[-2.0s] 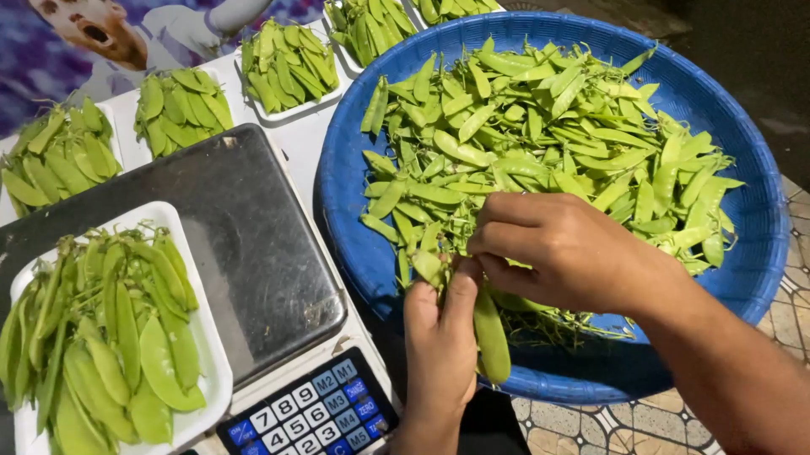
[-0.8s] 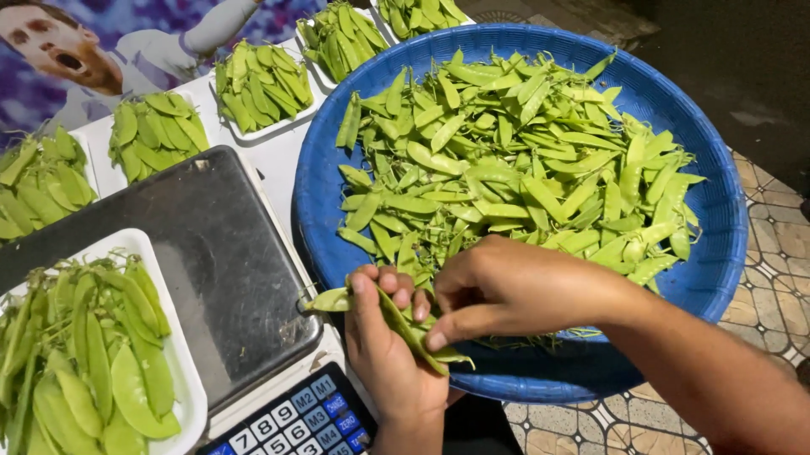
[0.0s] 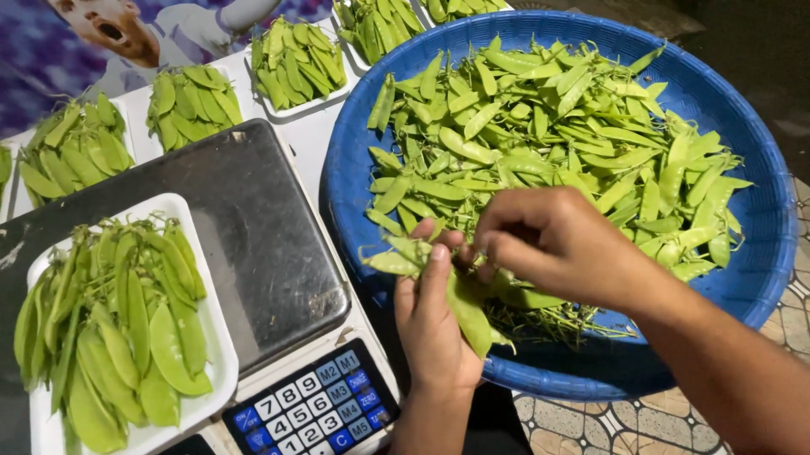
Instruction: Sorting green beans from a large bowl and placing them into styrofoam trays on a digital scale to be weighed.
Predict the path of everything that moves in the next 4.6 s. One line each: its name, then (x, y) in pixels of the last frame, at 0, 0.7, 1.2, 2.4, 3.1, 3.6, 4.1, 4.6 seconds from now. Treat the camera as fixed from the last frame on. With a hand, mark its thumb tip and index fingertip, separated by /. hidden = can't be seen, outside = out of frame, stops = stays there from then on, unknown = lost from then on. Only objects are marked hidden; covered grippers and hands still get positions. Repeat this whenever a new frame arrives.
bunch of green pea pods: (453, 293) (498, 330) (500, 332) (497, 342) (486, 324) (462, 330) stops
green pea pod: hidden (481, 259) (531, 187) (535, 230) (488, 327) hidden hidden hidden
left hand: (439, 251)/(431, 226) (515, 277)/(512, 272) (508, 273)/(523, 249) (522, 288)/(518, 269) (481, 261)/(480, 262) (438, 268)/(441, 255) stops
right hand: (485, 240)/(475, 261) (478, 235)/(454, 225) (559, 129)/(553, 126) (539, 161)/(544, 165) (478, 224)/(478, 236) (479, 281)/(462, 264) (470, 286)/(469, 284) (469, 284)/(466, 278)

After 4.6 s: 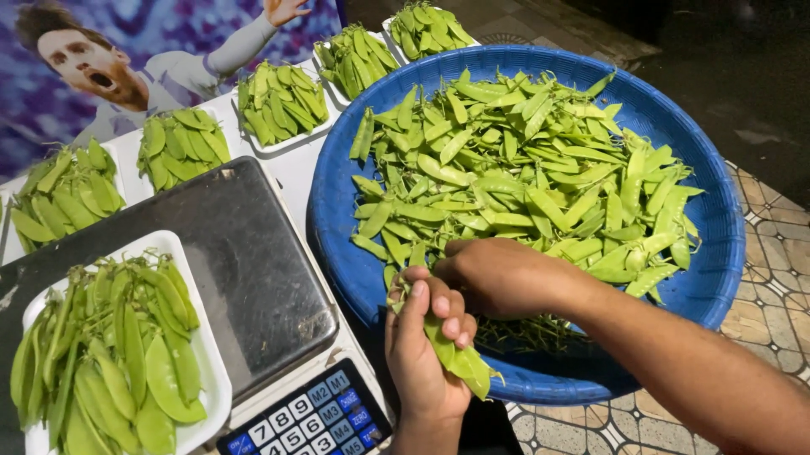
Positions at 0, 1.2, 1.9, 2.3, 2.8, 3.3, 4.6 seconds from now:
green pea pod: hidden (431, 235) (442, 209) (455, 208) stops
right hand: (452, 300)/(449, 295) (455, 228)/(451, 231) (453, 204)/(436, 196) (456, 201)/(440, 197) (459, 210)/(444, 206) stops

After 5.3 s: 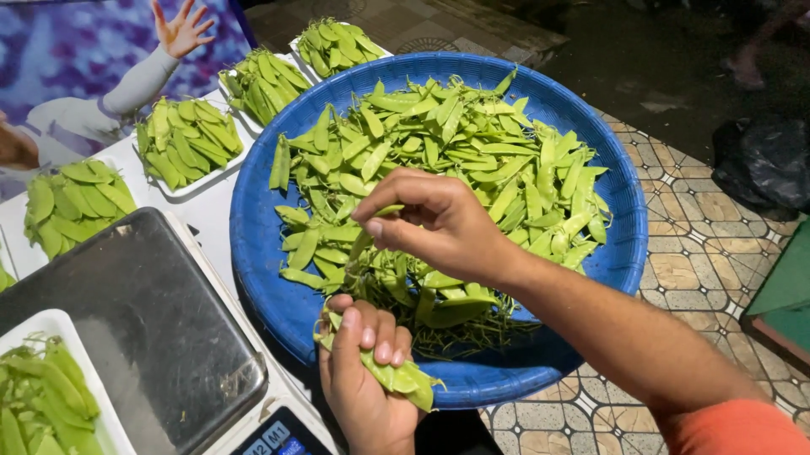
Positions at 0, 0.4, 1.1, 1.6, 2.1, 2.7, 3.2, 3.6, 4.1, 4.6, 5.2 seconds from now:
bunch of green pea pods: (380, 364) (383, 363) (381, 364) (385, 361) (383, 358) (351, 334) (346, 341) (339, 350) (341, 348) (349, 341) (358, 345)
green pea pod: (367, 227) (372, 224) (366, 232) (367, 231) (380, 219) (376, 231) (388, 288) (385, 310) (391, 322) (393, 326) (401, 331)
left hand: (354, 314)/(350, 307) (354, 311)/(352, 305) (355, 309)/(351, 302) (358, 309)/(356, 301) (354, 305)/(357, 300) (389, 298)/(372, 294) (371, 299)/(353, 299) (350, 302)/(333, 313) (358, 299)/(346, 310) (360, 298)/(353, 298) (367, 293)/(373, 307)
right hand: (366, 227)/(354, 220) (372, 223)/(360, 216) (367, 228)/(348, 223) (368, 224)/(352, 218) (381, 217)/(373, 211) (377, 228)/(367, 217) (368, 270)/(361, 263) (369, 258)/(359, 249) (373, 295)/(340, 298) (372, 293)/(360, 294) (366, 295)/(355, 298)

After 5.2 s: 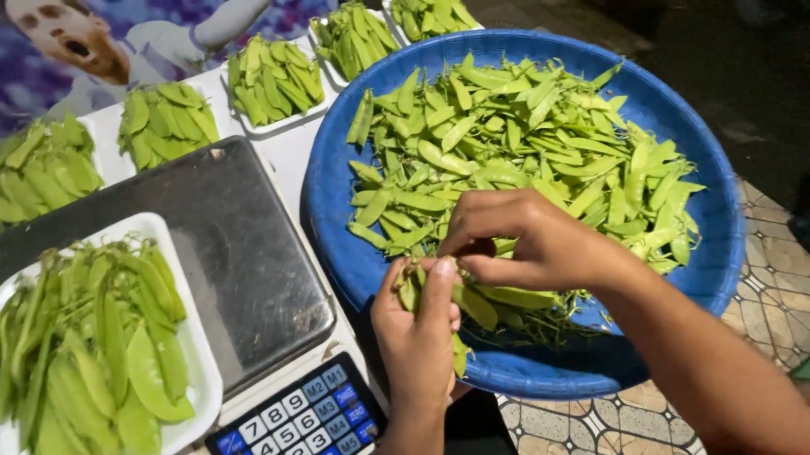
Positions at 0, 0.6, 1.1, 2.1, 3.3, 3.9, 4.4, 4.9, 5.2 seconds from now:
bunch of green pea pods: (424, 310) (441, 321) (443, 326) (441, 334) (432, 333) (428, 306) (424, 307) (421, 300) (424, 299)
green pea pod: (475, 305) (486, 335) (467, 342) hidden hidden hidden hidden hidden hidden
green pea pod: hidden hidden hidden hidden (458, 253) (499, 293) (481, 318) (472, 307) (465, 306)
left hand: (443, 262)/(445, 277) (445, 279)/(451, 291) (412, 276)/(431, 293) (431, 284)/(425, 277) (421, 286)/(415, 289) (465, 272)/(451, 272) (447, 268)/(447, 270) (454, 274)/(445, 264) (455, 273)/(447, 281)
right hand: (452, 262)/(437, 263) (464, 272)/(468, 284) (472, 228)/(465, 247) (457, 249)/(431, 229) (473, 214)/(462, 220) (469, 265)/(462, 265) (491, 238)/(433, 223) (458, 254)/(452, 257) (457, 269)/(449, 270)

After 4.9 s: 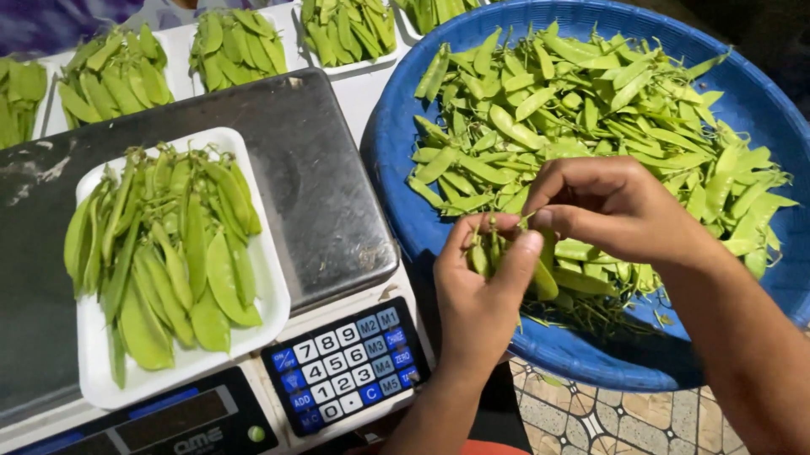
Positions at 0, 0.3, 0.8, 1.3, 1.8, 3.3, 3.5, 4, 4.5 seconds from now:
bunch of green pea pods: (489, 260) (494, 259) (501, 271) (495, 265) (508, 277) (506, 295) (510, 296) (520, 283) (522, 284)
green pea pod: (542, 276) (537, 273) (551, 304) (527, 292) (553, 302) hidden hidden hidden hidden
green pea pod: hidden hidden hidden hidden hidden (575, 173) (592, 169) (588, 190) (556, 225)
left hand: (531, 239)/(518, 228) (534, 236)/(520, 246) (534, 254)/(536, 262) (524, 234)/(516, 241) (533, 244)/(530, 249) (496, 228)/(491, 241) (513, 232)/(510, 242) (566, 254)/(551, 249) (565, 252)/(557, 254)
right hand: (539, 219)/(528, 222) (537, 233)/(525, 233) (568, 222)/(564, 234) (550, 239)/(542, 238) (546, 231)/(539, 221) (564, 164)/(577, 166) (585, 158)/(582, 151) (587, 177)/(582, 167) (579, 249)/(548, 247)

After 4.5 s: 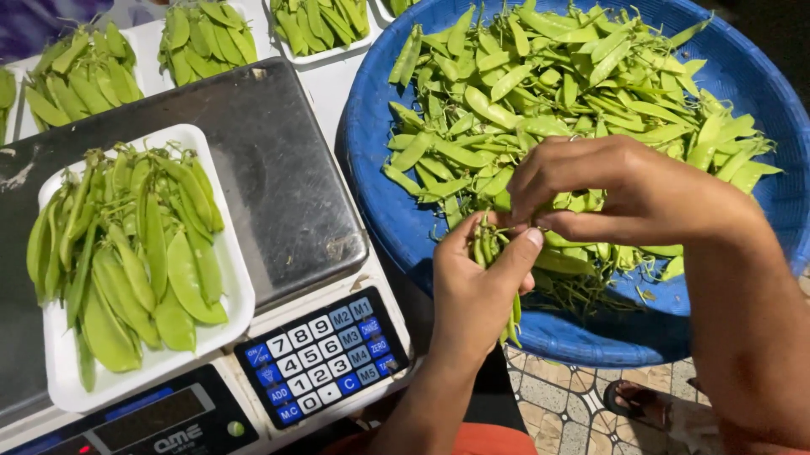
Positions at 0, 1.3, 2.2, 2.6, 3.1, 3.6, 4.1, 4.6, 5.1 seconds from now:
bunch of green pea pods: (494, 268) (487, 275) (482, 276) (486, 274) (484, 263) (490, 264) (452, 271) (463, 271) (448, 252)
green pea pod: hidden hidden hidden hidden hidden hidden hidden (473, 167) (470, 237)
left hand: (534, 233)/(527, 235) (514, 231)/(503, 228) (489, 226)/(487, 244) (473, 214)/(484, 220) (487, 202)/(484, 197) (464, 205)/(470, 190) (408, 218)/(408, 203) (460, 214)/(430, 191) (448, 220)/(399, 186)
right hand: (542, 229)/(513, 229) (517, 227)/(500, 217) (496, 210)/(489, 222) (518, 197)/(498, 196) (496, 239)/(491, 229) (484, 219)/(495, 212) (499, 256)/(502, 241) (494, 190)/(508, 185) (487, 232)/(503, 226)

